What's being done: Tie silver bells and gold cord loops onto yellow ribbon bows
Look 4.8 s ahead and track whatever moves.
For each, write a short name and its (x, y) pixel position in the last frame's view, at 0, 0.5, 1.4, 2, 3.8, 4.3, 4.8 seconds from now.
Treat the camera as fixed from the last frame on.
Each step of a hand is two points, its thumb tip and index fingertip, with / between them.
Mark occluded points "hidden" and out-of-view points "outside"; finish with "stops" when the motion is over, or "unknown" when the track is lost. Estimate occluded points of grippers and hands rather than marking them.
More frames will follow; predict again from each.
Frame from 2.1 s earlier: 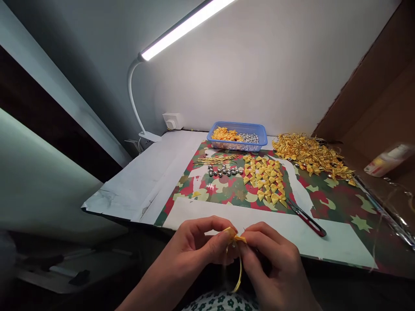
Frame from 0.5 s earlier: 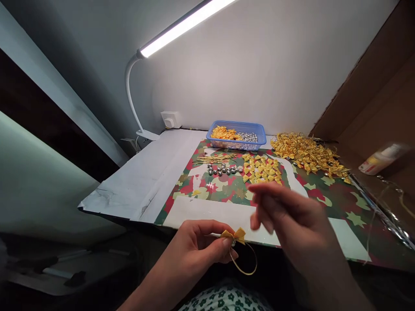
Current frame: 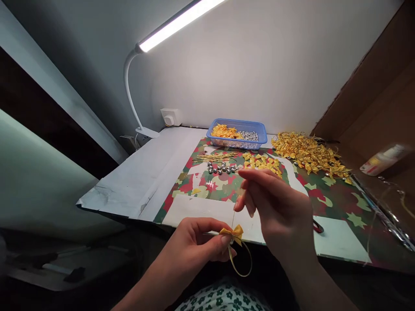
yellow ribbon bow with bell and gold loop: (232, 236) (235, 212) (238, 211) (234, 211) (234, 216) (233, 211) (230, 217)
sewing needle with thread: (234, 213) hidden hidden hidden (242, 203) hidden hidden
left hand: (239, 235)/(239, 237) (231, 197)/(232, 200) (242, 211)/(236, 210) (232, 212)/(235, 210) (235, 216)/(237, 214) (228, 206)/(233, 226) (232, 218)/(230, 227)
right hand: (254, 189)/(238, 179) (241, 207)/(241, 221) unknown

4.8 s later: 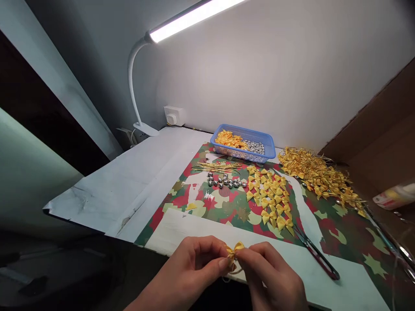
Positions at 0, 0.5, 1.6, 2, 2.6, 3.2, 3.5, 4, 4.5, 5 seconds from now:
yellow ribbon bow with bell and gold loop: (233, 253) (231, 254) (231, 250) (229, 246) (232, 253) (239, 249) (234, 244) (233, 252) (225, 254) (228, 263)
sewing needle with thread: hidden hidden hidden hidden hidden hidden hidden hidden (239, 254) (267, 242)
left hand: (238, 258)/(233, 268) (229, 243)/(227, 260) (234, 244)/(234, 258) (233, 240)/(232, 254) (234, 244)/(234, 255) (238, 247)/(232, 260) (228, 242)/(224, 248) (229, 238)/(224, 239) (229, 241)/(221, 222) (229, 248)/(223, 237)
right hand: (246, 259)/(236, 263) (251, 253)/(238, 255) (243, 250)/(231, 253) (238, 260)/(227, 250) (254, 236)/(245, 246) (259, 218)/(256, 221) (253, 243)/(237, 241) (242, 248)/(225, 264) (247, 228)/(242, 204) (277, 218)/(274, 196)

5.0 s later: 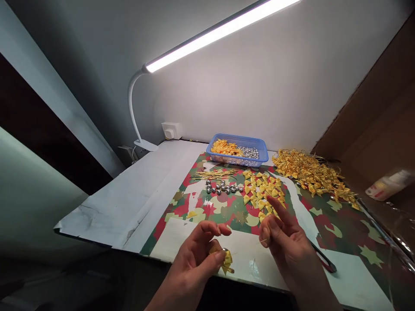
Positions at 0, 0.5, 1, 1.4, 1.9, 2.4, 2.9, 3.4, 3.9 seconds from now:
yellow ribbon bow with bell and gold loop: (226, 261) (244, 277) (246, 258) (245, 257) (239, 253) (240, 255) (223, 249) (244, 234) (278, 232)
red-handled thread snips: (322, 257) (316, 248) (311, 240) (315, 237) (259, 258) (254, 254) (266, 242) stops
sewing needle with thread: (261, 240) (269, 240) hidden hidden hidden hidden (232, 224) hidden hidden
left hand: (226, 247)/(220, 238) (243, 268)/(249, 277) (253, 239)/(247, 250) (247, 228)/(242, 241) (243, 231)/(239, 240) (243, 233)/(240, 246) (234, 215)/(225, 226) (253, 207)/(243, 214) (269, 228)/(268, 236)
right hand: (268, 217)/(266, 197) (282, 211)/(278, 194) (305, 233)/(307, 232) (329, 248)/(316, 243) (259, 260)/(261, 280) (253, 255)/(261, 274) (268, 244)/(261, 237) (256, 245)/(247, 242) (295, 227)/(281, 236)

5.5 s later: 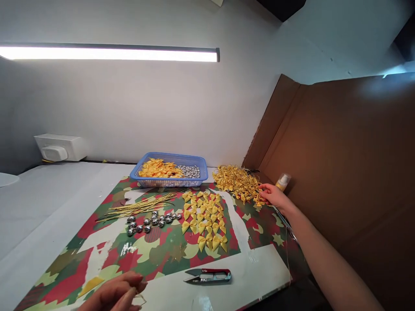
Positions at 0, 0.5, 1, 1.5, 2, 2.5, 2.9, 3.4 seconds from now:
right hand: (255, 188)/(255, 186) (254, 185)/(254, 185) (252, 187)/(252, 186) outside (247, 308)/outside outside outside (363, 281)/(359, 280)

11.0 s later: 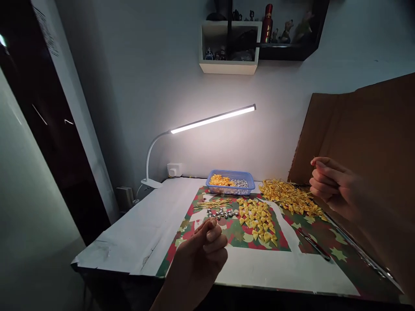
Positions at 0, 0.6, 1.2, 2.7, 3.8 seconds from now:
long gold thread: (285, 194) (260, 214) (303, 245) hidden hidden
yellow ribbon bow: hidden hidden hidden (245, 253) (234, 244)
sewing needle with thread: hidden hidden hidden (246, 240) (239, 246)
left hand: (217, 228)/(213, 232) (214, 241)/(215, 254) (235, 235)/(237, 235) (243, 247)/(244, 249) (234, 245)/(231, 244)
right hand: (314, 163)/(315, 165) (309, 171)/(313, 172) (321, 216)/(322, 219) (248, 240)/(245, 264) (250, 251)/(241, 245)

